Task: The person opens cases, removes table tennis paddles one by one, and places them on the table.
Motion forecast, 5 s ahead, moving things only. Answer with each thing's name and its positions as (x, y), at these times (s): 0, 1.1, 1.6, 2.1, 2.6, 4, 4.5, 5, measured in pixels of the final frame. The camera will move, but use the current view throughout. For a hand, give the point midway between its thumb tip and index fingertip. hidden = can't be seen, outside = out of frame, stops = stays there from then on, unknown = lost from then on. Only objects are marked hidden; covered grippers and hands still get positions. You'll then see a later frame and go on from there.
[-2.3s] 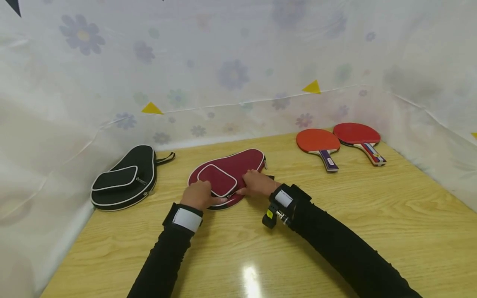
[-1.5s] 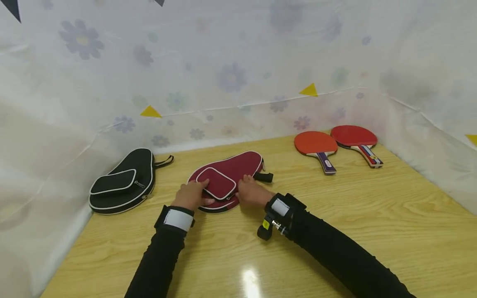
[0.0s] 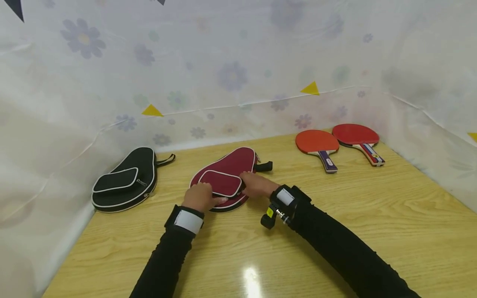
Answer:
left hand: (219, 200) (219, 191) (219, 194) (224, 195) (229, 195) (234, 202) (233, 198) (233, 192)
right hand: (244, 186) (240, 186) (236, 189) (240, 189) (243, 188) (242, 198) (241, 195) (240, 189)

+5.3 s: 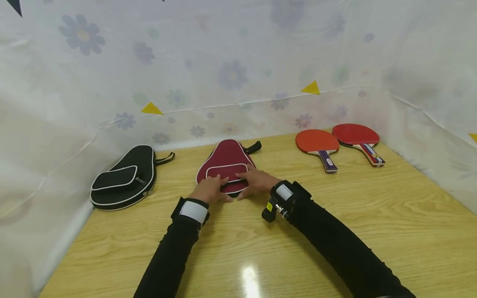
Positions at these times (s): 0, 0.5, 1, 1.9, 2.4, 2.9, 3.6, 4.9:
maroon paddle case: (227, 169) (227, 167) (227, 166) (224, 166) (216, 167) (211, 167) (207, 168) hidden
left hand: (232, 189) (233, 186) (235, 185) (233, 185) (223, 187) (218, 187) (214, 188) unknown
right hand: (239, 186) (239, 183) (241, 181) (248, 175) (248, 177) unknown

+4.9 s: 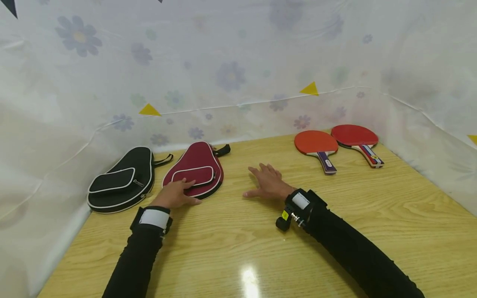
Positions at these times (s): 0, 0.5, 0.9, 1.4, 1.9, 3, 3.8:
black paddle case: (124, 180) (124, 180) (124, 180) (124, 180) (124, 179) (122, 171) hidden

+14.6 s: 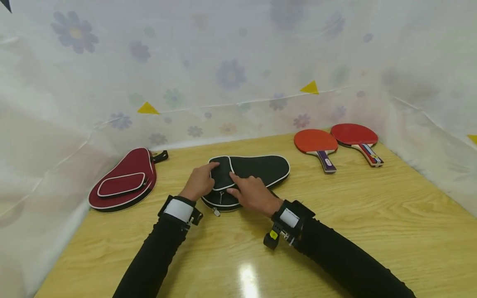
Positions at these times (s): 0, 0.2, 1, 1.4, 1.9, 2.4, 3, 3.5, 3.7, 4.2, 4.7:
left hand: (215, 170) (217, 169) (211, 209) (216, 208) (210, 207) stops
right hand: (230, 183) (230, 181) (226, 175) (217, 176) (215, 171) (216, 170) (217, 173) (219, 176) (220, 177) (222, 178) (224, 177)

